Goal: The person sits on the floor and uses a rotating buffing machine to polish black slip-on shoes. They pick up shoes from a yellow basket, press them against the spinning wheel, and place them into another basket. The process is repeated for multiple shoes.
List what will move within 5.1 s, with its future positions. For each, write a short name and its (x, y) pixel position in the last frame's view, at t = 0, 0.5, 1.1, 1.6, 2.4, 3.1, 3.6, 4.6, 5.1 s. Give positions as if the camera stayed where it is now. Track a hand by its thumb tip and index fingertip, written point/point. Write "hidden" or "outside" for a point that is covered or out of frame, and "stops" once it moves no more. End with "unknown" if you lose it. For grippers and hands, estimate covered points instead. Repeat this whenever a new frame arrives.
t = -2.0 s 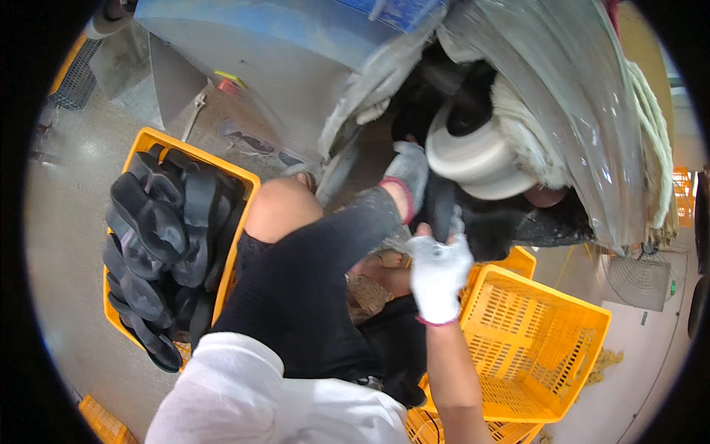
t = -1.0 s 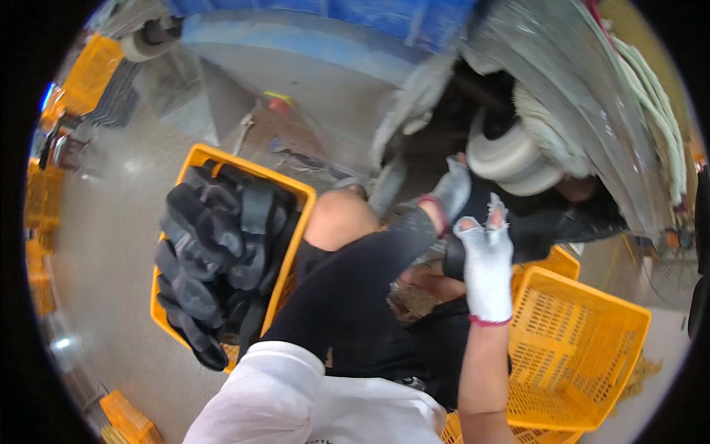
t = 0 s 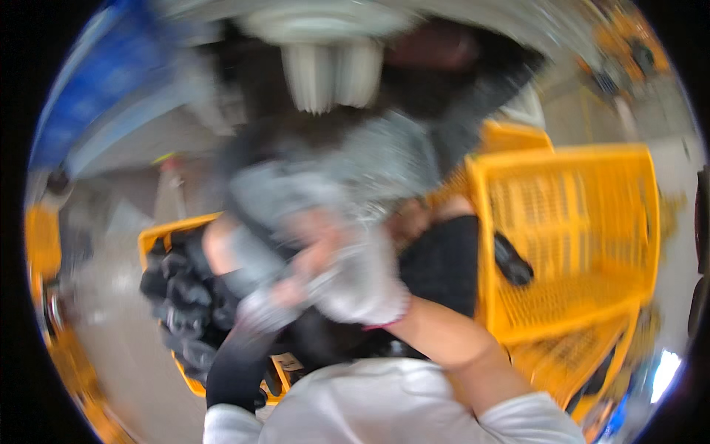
black slip-on shoe: (261, 228) (178, 333) (185, 344) stops
black slip-on shoe: hidden (485, 221) (468, 216) (428, 127) (439, 116) (398, 162) (356, 119) (359, 119) (350, 139)
left hand: (237, 222)/(249, 208) (151, 312)/(150, 306) (447, 241)/(443, 222) (383, 110)/(386, 104) (401, 96)/(405, 114) (328, 181)/(345, 183) (341, 108)/(373, 107) (350, 114)/(355, 118) (338, 96)/(363, 100)
right hand: (295, 279)/(286, 242) (496, 254)/(502, 234) (497, 239)/(508, 203) (434, 172)/(492, 131) (443, 148)/(474, 114) (438, 133)/(454, 84) (344, 123)/(358, 122) (372, 146)/(382, 141) (334, 177)/(355, 129)

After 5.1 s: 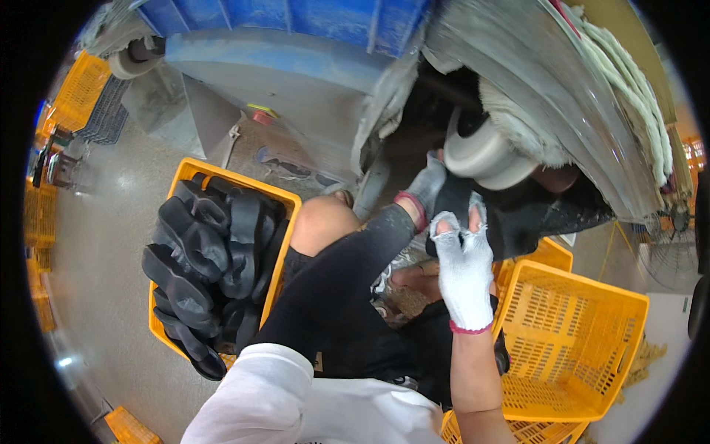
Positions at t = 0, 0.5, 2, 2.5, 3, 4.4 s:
black slip-on shoe: (455, 202) (444, 248) (180, 269) stops
black slip-on shoe: (501, 353) hidden (567, 319) (549, 294) (503, 199) (503, 251)
left hand: (451, 157)/(464, 169) (450, 195)/(445, 175) (451, 324)/(453, 281) (491, 209)/(492, 217) (443, 199)/(434, 185) (425, 191)/(430, 216)
right hand: (440, 228)/(468, 199) (462, 189)/(474, 189) (560, 318)/(560, 311) (506, 352)/(555, 327) (514, 198)/(518, 198) (520, 278)/(541, 243)

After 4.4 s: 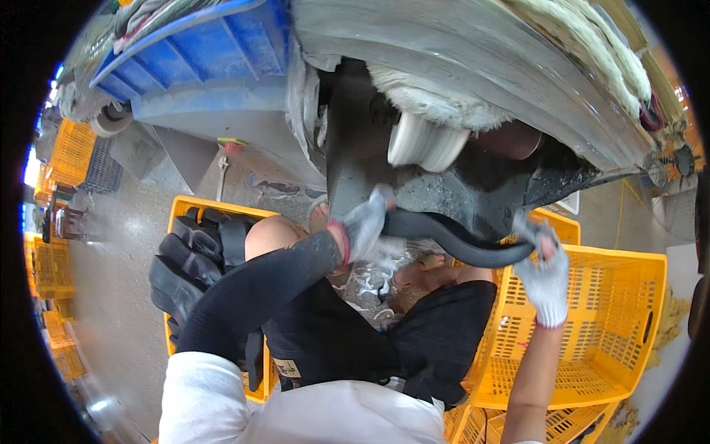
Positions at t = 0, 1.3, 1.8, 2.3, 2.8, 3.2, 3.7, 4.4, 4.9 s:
black slip-on shoe: (455, 236) (437, 246) (436, 251) (428, 199) (423, 198) (423, 241) (434, 219) (427, 215) (425, 225)
left hand: (387, 188)/(401, 211) (407, 221)/(415, 199) (427, 175)/(428, 164) (394, 148)/(425, 155) (399, 180)/(428, 181) (417, 210)/(416, 222) (416, 209)/(418, 196) (401, 192)/(390, 190) (404, 197)/(401, 199)
right hand: (500, 261)/(517, 219) (420, 324)/(431, 303) (415, 189)/(418, 172) (399, 232)/(415, 197) (399, 211)/(413, 191) (390, 305)/(420, 271) (394, 255)/(417, 245) (409, 243)/(426, 234) (387, 256)/(415, 244)

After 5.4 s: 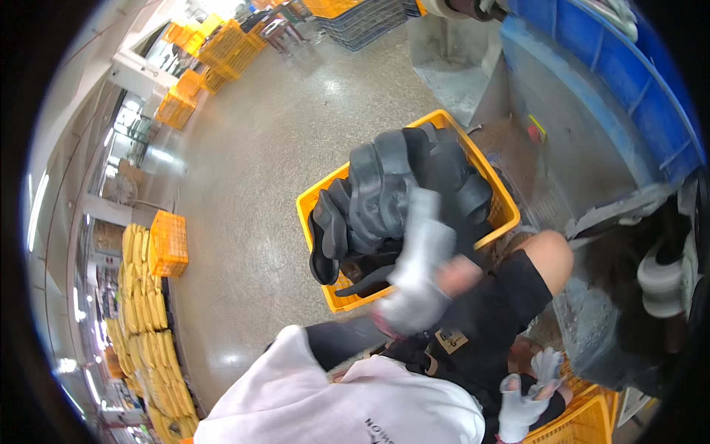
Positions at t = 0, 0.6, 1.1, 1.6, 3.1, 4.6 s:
black slip-on shoe: (444, 189) (385, 187) (385, 187) (385, 187) hidden hidden
yellow basket of black shoes: (399, 211) (399, 211) (382, 221) (270, 191) (215, 162) (215, 162)
left hand: (451, 264)/(425, 220) (478, 204)/(472, 193) (489, 262)/(485, 249) (282, 213)/(275, 212) unknown
right hand: (515, 377)/(558, 357) (544, 407)/(552, 402) (557, 367)/(565, 358) (558, 432)/(563, 421) unknown

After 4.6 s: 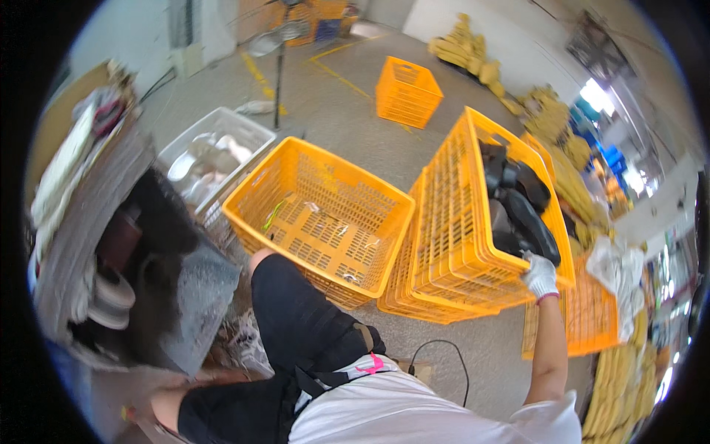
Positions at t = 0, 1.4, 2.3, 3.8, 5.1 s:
black slip-on shoe: (530, 228) (289, 202) (202, 294) (147, 253) (119, 320)
yellow basket of black and brown shoes: (488, 211) (312, 166) stops
left hand: (206, 392)/(198, 389) outside (184, 317)/(193, 308) (150, 260)/(159, 268) (137, 304)/(145, 282)
right hand: (524, 277)/(527, 263) (291, 253)/(294, 230) (271, 267)/(246, 223) (164, 268)/(157, 245) (142, 312)/(146, 302)

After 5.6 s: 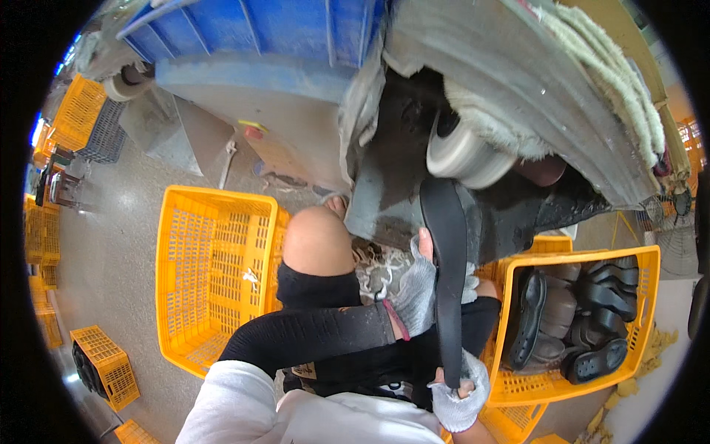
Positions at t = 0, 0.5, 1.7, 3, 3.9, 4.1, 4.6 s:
black slip-on shoe: (448, 272) (452, 194) (442, 264) (252, 282) stops
black slip-on shoe: (527, 317) (527, 317) (527, 317) (505, 265) (508, 222) (509, 209) (444, 213)
left hand: (420, 225)/(461, 242) (436, 182)/(439, 173) (413, 167)/(446, 183) (473, 183)/(485, 191) (486, 181)/(462, 175) (469, 182)/(465, 181) (388, 233)/(385, 233)
right hand: (441, 363)/(452, 350) (444, 205)/(454, 195) (434, 207)/(437, 195) (492, 326)/(549, 299) (508, 253)/(531, 231) (524, 231)/(529, 216) (490, 214)/(517, 188)

